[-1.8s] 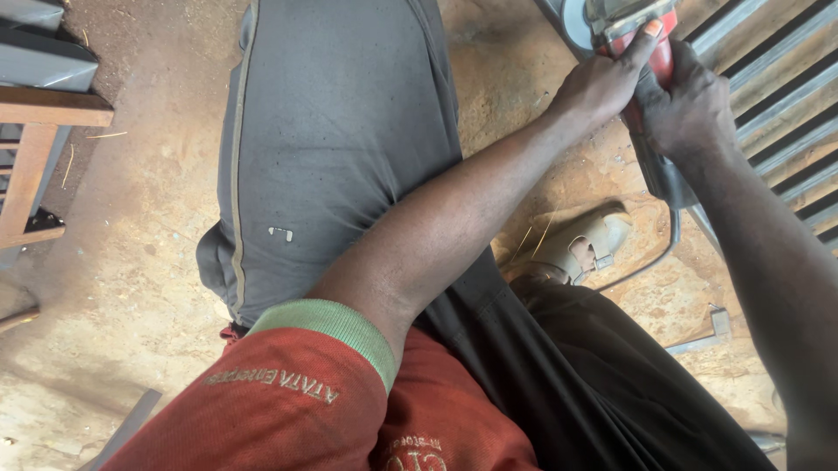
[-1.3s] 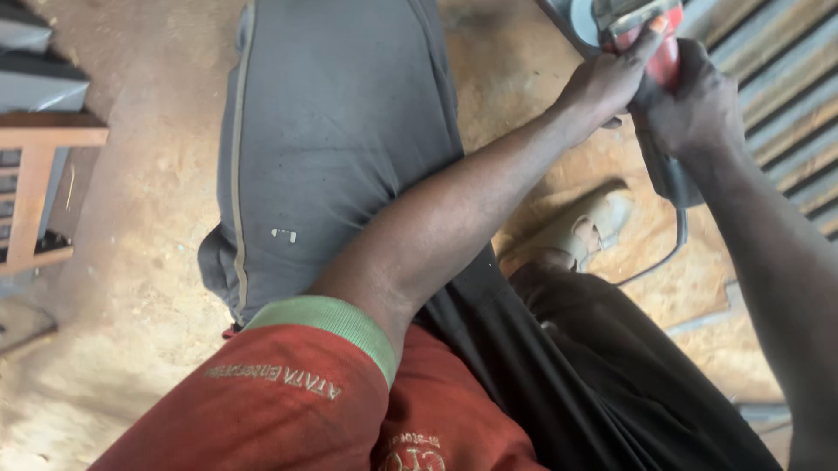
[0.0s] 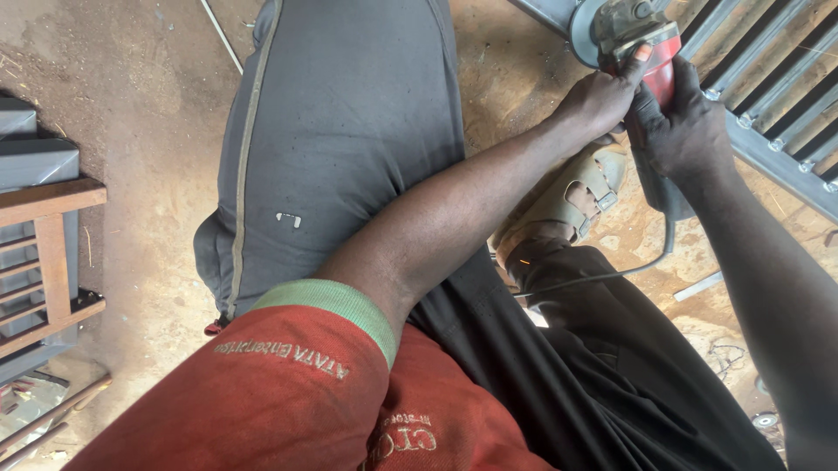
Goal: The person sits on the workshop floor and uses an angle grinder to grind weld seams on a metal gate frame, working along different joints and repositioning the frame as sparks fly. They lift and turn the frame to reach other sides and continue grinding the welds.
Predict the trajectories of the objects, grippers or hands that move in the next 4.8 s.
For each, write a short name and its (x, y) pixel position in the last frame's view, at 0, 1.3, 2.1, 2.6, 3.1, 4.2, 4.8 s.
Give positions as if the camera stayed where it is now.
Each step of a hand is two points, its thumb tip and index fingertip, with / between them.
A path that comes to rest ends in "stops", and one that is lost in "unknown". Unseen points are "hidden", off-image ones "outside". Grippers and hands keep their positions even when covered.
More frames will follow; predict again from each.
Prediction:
red and black angle grinder: (653, 92) (683, 76) (693, 128) (697, 112) (701, 110) (695, 109) (715, 160)
left hand: (650, 49)/(636, 99) (662, 36)/(656, 83) (697, 90)/(671, 123) (693, 73)/(667, 108) (691, 74)/(675, 119) (681, 79)/(664, 120) (737, 124)/(714, 150)
right hand: (627, 87)/(673, 53) (651, 78)/(700, 38) (672, 127)/(722, 100) (688, 104)/(725, 82) (684, 95)/(730, 77) (682, 90)/(729, 79) (694, 158)/(737, 144)

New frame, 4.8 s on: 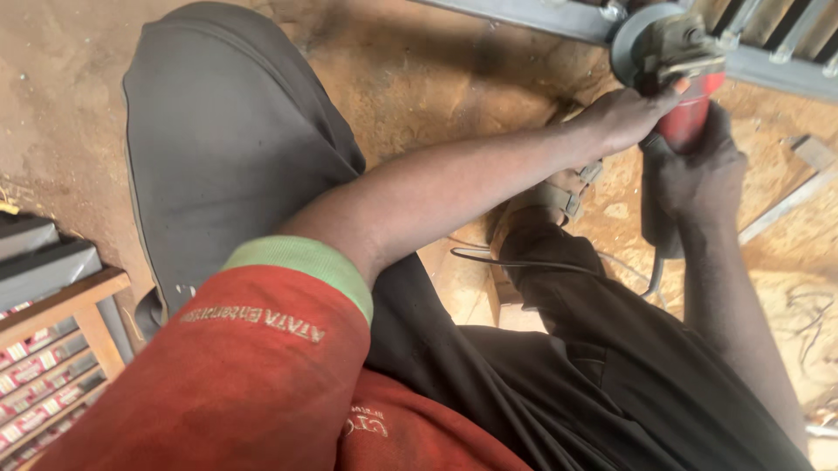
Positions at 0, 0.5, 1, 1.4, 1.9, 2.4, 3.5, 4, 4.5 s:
red and black angle grinder: (678, 123) (674, 118) (671, 119) (666, 109) (650, 115) (698, 135) (690, 133) (679, 129) (722, 138)
left hand: (692, 79)/(686, 108) (669, 71)/(647, 129) (659, 77)/(640, 128) (652, 75)/(637, 125) (641, 82)/(628, 120) (733, 122)/(679, 150) (721, 116)/(680, 142) (718, 116)/(666, 151) (786, 139)/(715, 169)
right hand: (644, 132)/(692, 103) (645, 109)/(695, 86) (639, 115)/(688, 95) (633, 112)/(698, 85) (620, 123)/(686, 98) (665, 143)/(710, 141) (679, 141)/(714, 132) (666, 138)/(700, 130) (692, 155)/(743, 150)

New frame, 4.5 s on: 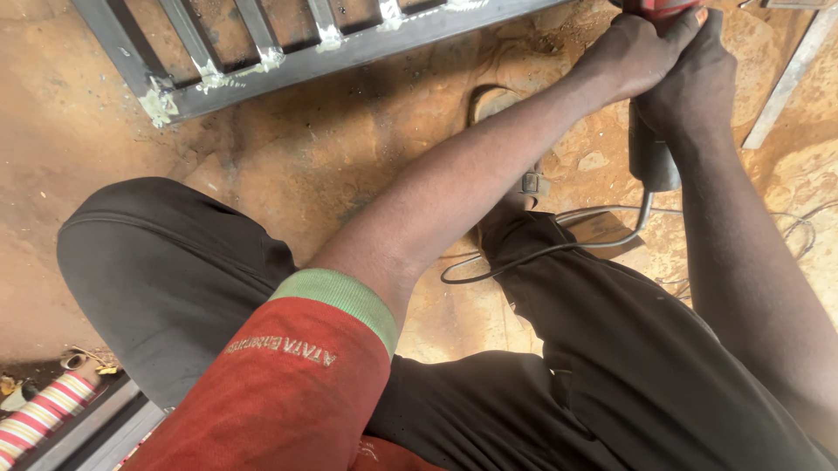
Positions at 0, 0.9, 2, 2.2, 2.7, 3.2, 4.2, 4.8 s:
red and black angle grinder: (657, 33) (653, 39) (687, 37) (717, 25) (690, 12) (683, 11) (709, 28) (718, 19)
left hand: (720, 2)/(668, 68) (711, 7)/(670, 68) (640, 89)/(620, 54) (462, 202)/(461, 157) (376, 184)/(366, 166) (358, 183)/(346, 163) (349, 204)/(344, 164) (354, 205)/(349, 167)
right hand: (636, 65)/(691, 32) (630, 56)/(684, 32) (653, 63)/(688, 47) (677, 48)/(737, 16) (655, 26)/outside (651, 13)/(683, 9) (671, 40)/(727, 19) (685, 30)/(739, 11)

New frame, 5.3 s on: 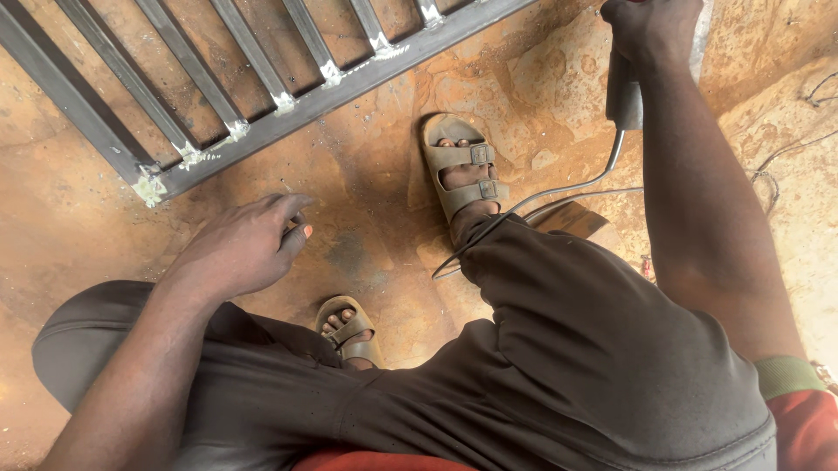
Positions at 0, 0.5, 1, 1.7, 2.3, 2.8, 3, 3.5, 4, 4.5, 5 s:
red and black angle grinder: (634, 26) (623, 22) (625, 13) outside outside outside outside outside outside outside outside
left hand: (308, 229)/(299, 202) (306, 229)/(297, 199) (308, 229)/(300, 202) (286, 243)/(282, 210) (295, 237)/(290, 206) (288, 241)/(286, 208) (289, 236)/(286, 208) (205, 170)/(195, 142) (268, 171)/(262, 165) (250, 125)/(245, 123) outside
right hand: (609, 7)/(638, 2) (607, 3)/(635, 0) (601, 30)/(641, 6) outside outside outside outside outside outside outside outside

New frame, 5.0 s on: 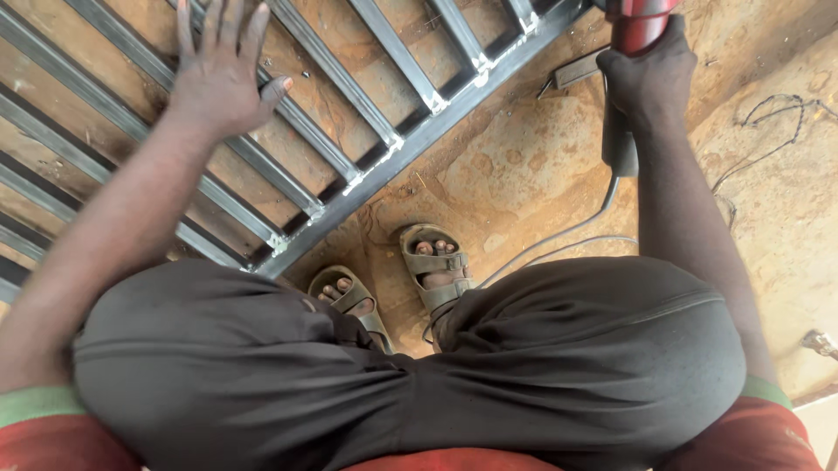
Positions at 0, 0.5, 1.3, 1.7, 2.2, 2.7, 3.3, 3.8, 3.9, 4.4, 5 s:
red and black angle grinder: (634, 39) (620, 48) (670, 13) (667, 12) (669, 7) (660, 8) (661, 23) (653, 31) (662, 39) (808, 60) (721, 43)
left hand: (288, 77)/(262, 9) (281, 84)/(265, 19) (292, 81)/(275, 18) (294, 77)/(276, 18) (293, 83)/(276, 25) (286, 87)/(274, 33) (287, 85)/(276, 32) (289, 82)/(274, 33) (292, 80)/(273, 30) (294, 85)/(278, 28) (438, 56)/(444, 24)
right hand: (607, 59)/(648, 28) (594, 63)/(634, 34) (643, 10)/outside (639, 12)/outside (640, 10)/outside (632, 12)/outside (634, 26)/(680, 8) (624, 30)/(672, 14) (628, 47)/(674, 42) (800, 44)/(789, 41) (684, 53)/(718, 19)

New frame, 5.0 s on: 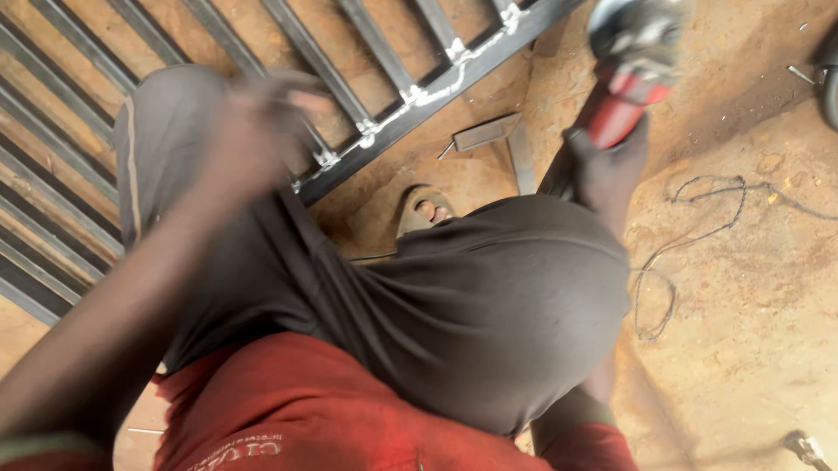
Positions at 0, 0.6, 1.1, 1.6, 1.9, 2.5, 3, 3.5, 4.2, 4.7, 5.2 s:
red and black angle grinder: (613, 123) (602, 105) (618, 95) (623, 90) (625, 92) (613, 98) (613, 88) (607, 107) (625, 87) (614, 109) (631, 97)
left hand: (296, 123)/(308, 94) (639, 78)/(591, 125) (650, 58)/(602, 127) (646, 68)/(603, 128) (645, 60)/(602, 125) (636, 60)/(609, 104) (638, 51)/(617, 92) (625, 73)/(593, 131) (652, 52)/(636, 103) (640, 75)/(614, 118) (660, 55)/(628, 122)
right hand: (574, 129)/(613, 98) (595, 105)/(604, 94) (617, 80)/(621, 85) (617, 73)/(620, 77) (613, 81)/(622, 88) (601, 77)/(612, 86) (600, 79)/(619, 81) (598, 91)/(607, 100) (610, 76)/(625, 83) (608, 84)/(617, 94) (618, 72)/(623, 97)

